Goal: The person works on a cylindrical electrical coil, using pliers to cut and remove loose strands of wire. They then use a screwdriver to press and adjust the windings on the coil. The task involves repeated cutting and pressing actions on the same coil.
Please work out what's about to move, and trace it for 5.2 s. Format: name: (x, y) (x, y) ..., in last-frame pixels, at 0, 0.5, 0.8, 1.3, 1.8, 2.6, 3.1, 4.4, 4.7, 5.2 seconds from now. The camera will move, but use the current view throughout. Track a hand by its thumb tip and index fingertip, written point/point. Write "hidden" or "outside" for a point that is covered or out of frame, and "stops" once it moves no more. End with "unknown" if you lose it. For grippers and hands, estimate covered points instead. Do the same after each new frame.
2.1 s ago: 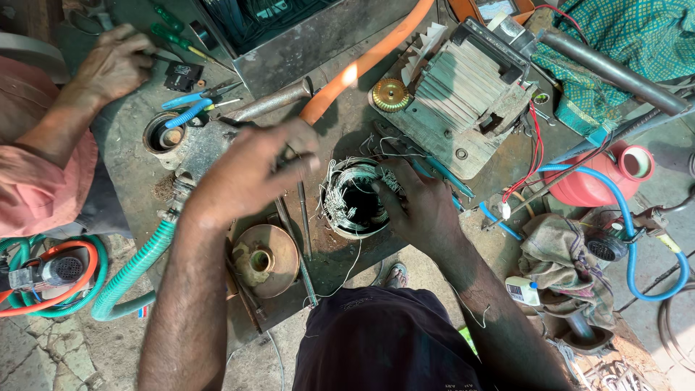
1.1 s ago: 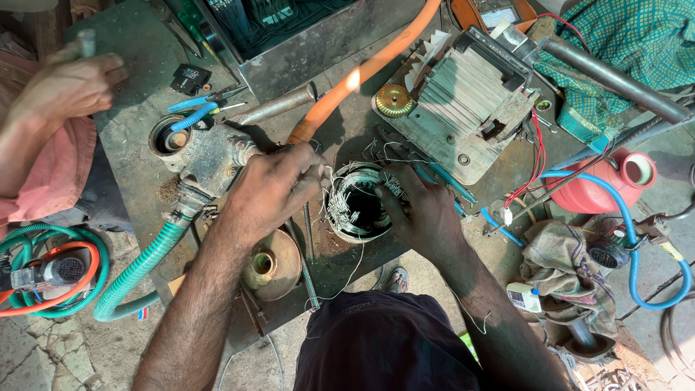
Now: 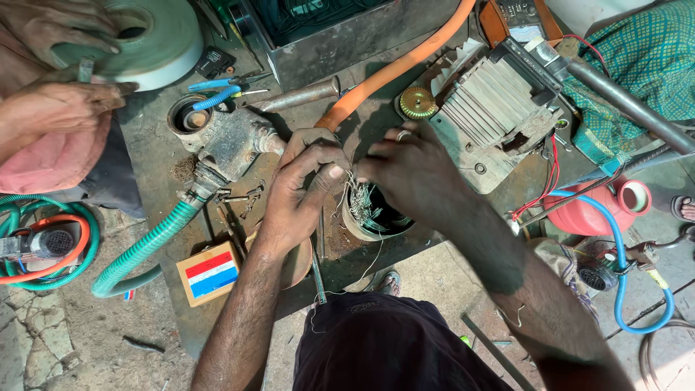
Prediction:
red-handled pliers: hidden (445, 209) (445, 209) (445, 209) (430, 191) (584, 175) (451, 231) (428, 229) (514, 192) (459, 223)
left hand: (342, 170)/(344, 164) (355, 159)/(362, 153) (363, 179)/(368, 162) (373, 184)/(378, 162) (369, 185)/(375, 166) (375, 200)/(381, 184) (366, 209)/(370, 190) (370, 223)/(372, 194) (314, 213)/(313, 195) (264, 197)/(260, 184)
right hand: (389, 178)/(364, 175) (421, 161)/(417, 158) (433, 164)/(427, 143) (472, 151)/(472, 136) (429, 208)/(437, 190) (600, 241)/(560, 235) (478, 269)/(444, 256) (423, 270)/(423, 260) (493, 218)/(491, 210) (446, 234)/(446, 217)

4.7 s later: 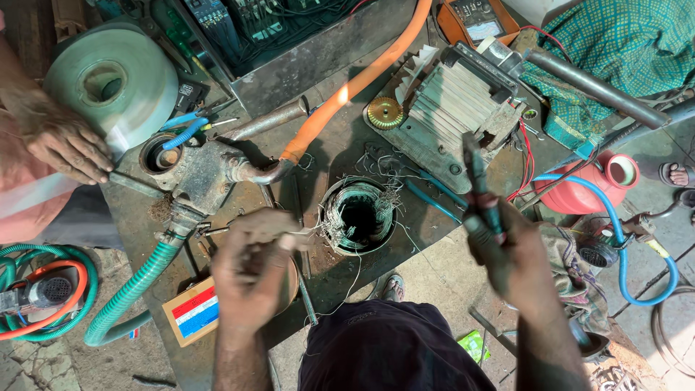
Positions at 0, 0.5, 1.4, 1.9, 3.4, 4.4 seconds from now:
red-handled pliers: (481, 195) (439, 227) (416, 220) stops
left hand: (287, 242)/(282, 224) (238, 230)/(231, 218) (316, 187)/(336, 180) (317, 263)/(308, 243) (341, 262)/(305, 209) (336, 222)/(313, 191)
right hand: (467, 222)/(465, 212) (429, 239)/(429, 221) (378, 322)/(387, 254) (413, 248)/(402, 198) (401, 246)/(386, 212) (359, 208)/(354, 171)

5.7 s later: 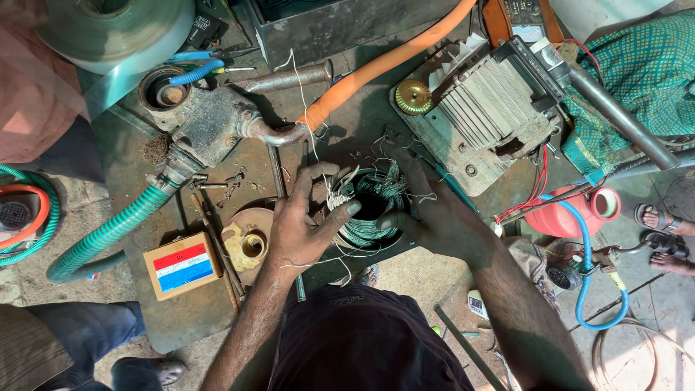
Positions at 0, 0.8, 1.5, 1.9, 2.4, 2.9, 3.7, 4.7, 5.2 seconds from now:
long teal-handled cutters: (437, 172) (437, 172) (437, 172) (437, 172) (437, 172) (437, 172) (437, 172) (429, 173) (496, 233)
left hand: (356, 207)/(334, 170) (361, 221)/(347, 162) (356, 220)/(338, 173) (353, 225)/(342, 170) (370, 222)/(367, 151) (356, 210)/(345, 153) (370, 229)/(359, 155) (369, 220)/(358, 208) (373, 220)/(365, 199)
right hand: (382, 225)/(389, 146) (391, 209)/(395, 149) (381, 262)/(389, 223) (386, 286)/(388, 224) (380, 275)/(384, 227) (377, 271)/(384, 216) (362, 276)/(378, 209) (438, 210)/(439, 181) (529, 268)/(538, 241)

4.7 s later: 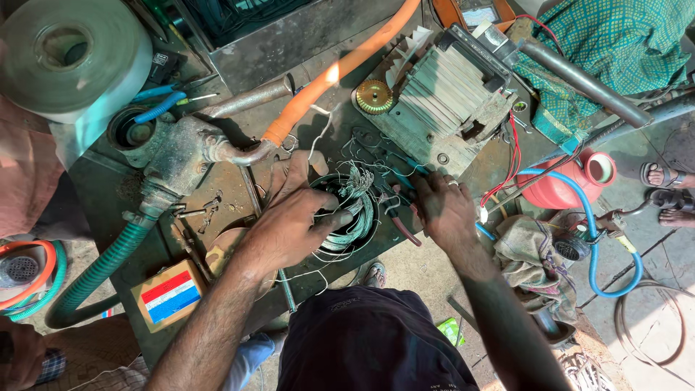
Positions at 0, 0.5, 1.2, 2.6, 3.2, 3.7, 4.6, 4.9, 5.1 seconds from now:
long teal-handled cutters: (402, 168) (475, 217) (409, 246) (396, 278) (393, 285) (386, 281) (397, 289) (387, 286) (383, 289)
left hand: (344, 224)/(333, 213) (347, 223)/(339, 204) (337, 225)/(339, 210) (340, 232)/(334, 222) (338, 233)/(338, 216) (332, 234)/(329, 215) (343, 237)/(338, 218) (350, 239)/(340, 223) (348, 243)/(338, 225)
right hand: (417, 203)/(414, 174) (513, 247)/(518, 218) (515, 264)/(475, 216) (426, 341)/(436, 295) (385, 360)/(407, 349) (385, 320)/(398, 324) (412, 346)/(418, 347) (392, 328)/(400, 338) (385, 324)/(394, 327)

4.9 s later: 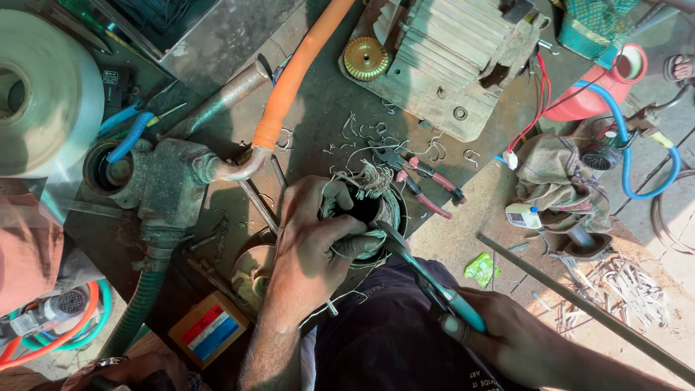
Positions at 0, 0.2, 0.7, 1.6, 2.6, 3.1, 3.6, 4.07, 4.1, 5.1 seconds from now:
long teal-handled cutters: (428, 277) (424, 276) (423, 268) (425, 258) (429, 172) stops
left hand: (379, 245)/(364, 229) (378, 249)/(362, 231) (359, 239)/(351, 224) (354, 236)/(350, 217) (329, 219)/(299, 192) (338, 223)/(289, 183) (349, 213)/(285, 179) (323, 223)/(279, 195) (321, 223)/(280, 195) (347, 323)/(345, 311)
right hand: (443, 319)/(451, 323) (433, 312)/(441, 309) (452, 310)/(461, 306) (432, 282)/(438, 286) (460, 184)/(457, 140) (360, 236)/(363, 149) (376, 185)/(377, 128) (384, 181)/(374, 150) (385, 179)/(376, 149) (401, 267)/(391, 267)

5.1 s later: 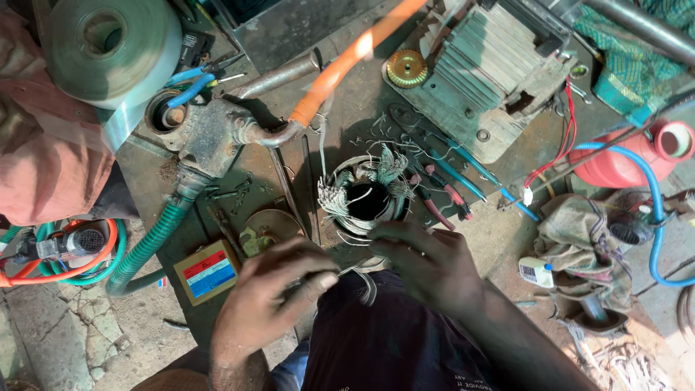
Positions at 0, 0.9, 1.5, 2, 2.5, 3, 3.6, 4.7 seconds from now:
long teal-handled cutters: (441, 154) (441, 154) (441, 154) (441, 154) (441, 154) (441, 154) (454, 177) (368, 261)
left hand: (331, 283)/(333, 273) (356, 245)/(350, 231) (371, 232)/(322, 135) (366, 222)/(320, 145) (366, 219)/(332, 138) (366, 217)/(345, 144) (368, 204)/(341, 154) (368, 215)/(351, 149)
right hand: (393, 251)/(384, 247) (487, 273)/(475, 271) (401, 229)/(420, 150) (389, 228)/(342, 146) (379, 211)/(359, 142) (471, 182)/(463, 160) (501, 194)/(509, 174) (562, 271)/(534, 212)

